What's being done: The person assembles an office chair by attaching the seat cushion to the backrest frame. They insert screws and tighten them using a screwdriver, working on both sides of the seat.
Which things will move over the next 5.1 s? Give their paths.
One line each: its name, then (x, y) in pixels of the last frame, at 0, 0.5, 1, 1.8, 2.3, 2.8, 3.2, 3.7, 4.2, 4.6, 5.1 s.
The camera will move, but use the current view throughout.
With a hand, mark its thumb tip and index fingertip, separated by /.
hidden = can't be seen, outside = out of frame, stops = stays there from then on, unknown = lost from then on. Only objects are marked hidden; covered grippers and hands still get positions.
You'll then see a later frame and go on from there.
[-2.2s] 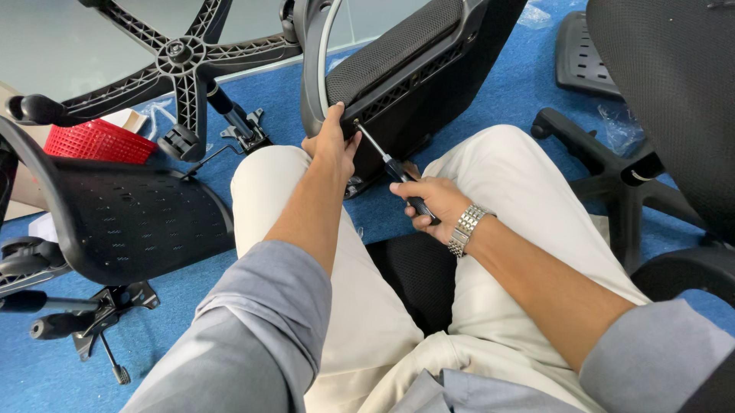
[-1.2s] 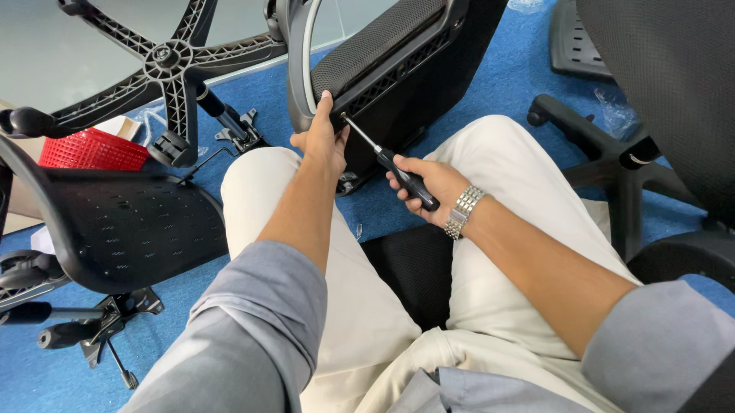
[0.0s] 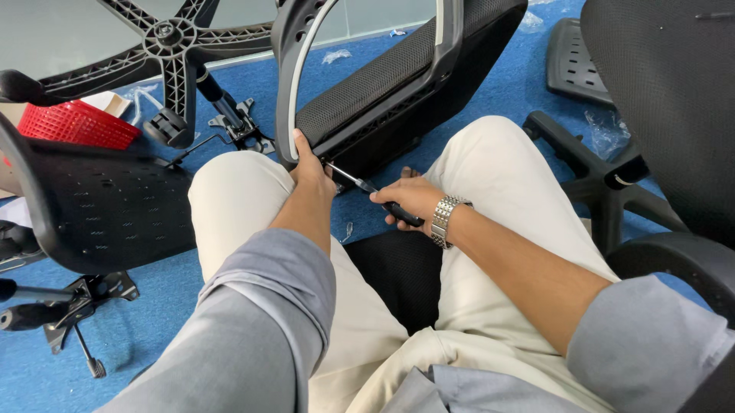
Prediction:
black-handled screwdriver: (374, 194) (417, 178) (422, 173) (446, 134) (544, 110) (527, 130) (519, 131) (430, 149) (399, 176) (384, 194) (381, 195)
brass screw: hidden hidden hidden hidden hidden hidden (683, 72) (450, 132) (420, 167) (401, 153) (384, 143)
left hand: (290, 130)/(306, 151) (349, 118)/(357, 122) (356, 110)/(360, 123) (450, 135)/(454, 150) (556, 100)/(555, 117) (546, 107)/(545, 131) (539, 118)/(534, 133) (450, 129)/(454, 146) (419, 158)/(420, 168) (396, 186)/(389, 166) (390, 172)/(394, 183)
right hand: (373, 196)/(379, 201) (415, 178)/(422, 185) (422, 175)/(426, 182) (441, 161)/(439, 164) (630, 95)/(633, 89) (684, 85)/(697, 84) (680, 79)/(690, 78) (454, 139)/(450, 143) (418, 174)/(423, 176) (404, 161)/(409, 163) (385, 148)/(390, 150)

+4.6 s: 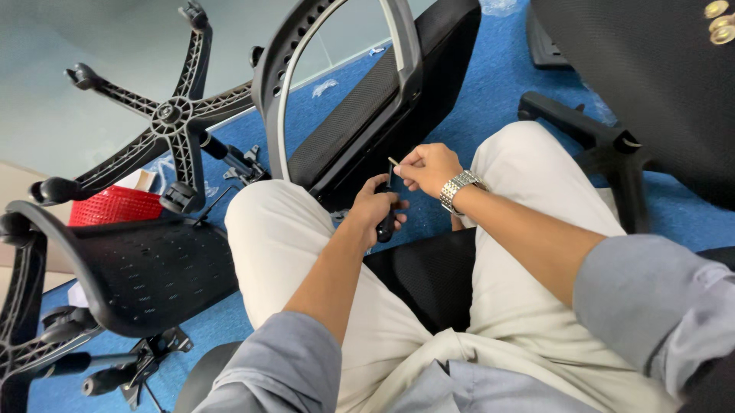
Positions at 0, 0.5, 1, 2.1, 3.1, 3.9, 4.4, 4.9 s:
black-handled screwdriver: (387, 204) (384, 206) (386, 211) (391, 207) (390, 206) (388, 195) (403, 188) (400, 189)
brass screw: (394, 162) (378, 154) (377, 153) hidden hidden (366, 143) (354, 151) (351, 154)
left hand: (396, 194)/(387, 175) (387, 182)/(395, 191) (384, 192)/(396, 202) (388, 188)/(399, 199) (386, 185)/(399, 195) (384, 179)/(391, 182) (383, 167)/(391, 166) (372, 160)/(368, 153)
right hand: (399, 168)/(405, 168) (380, 159)/(386, 159) (380, 158)/(384, 158) (374, 146)/(380, 151) (376, 139)/(379, 143) (391, 160)/(396, 162) (405, 204)/(410, 199) (399, 201)/(405, 205)

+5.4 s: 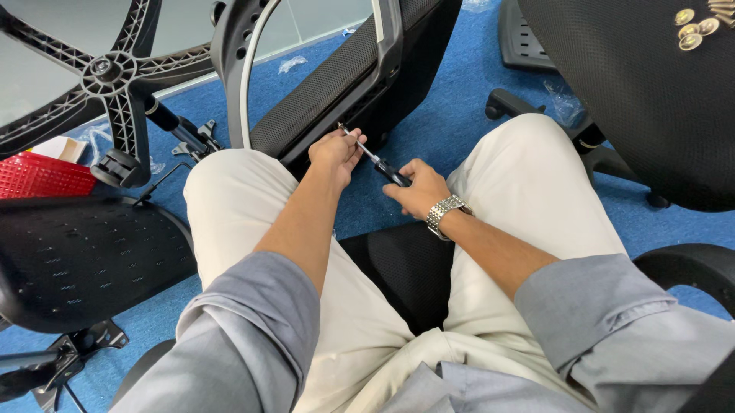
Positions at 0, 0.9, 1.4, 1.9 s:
left hand: (352, 136)/(347, 129) (357, 137)/(349, 128) (354, 129)/(358, 127) (368, 143)/(373, 140)
right hand: (383, 186)/(400, 179) (388, 172)/(399, 178) (378, 177)/(398, 185) (379, 162)/(386, 185)

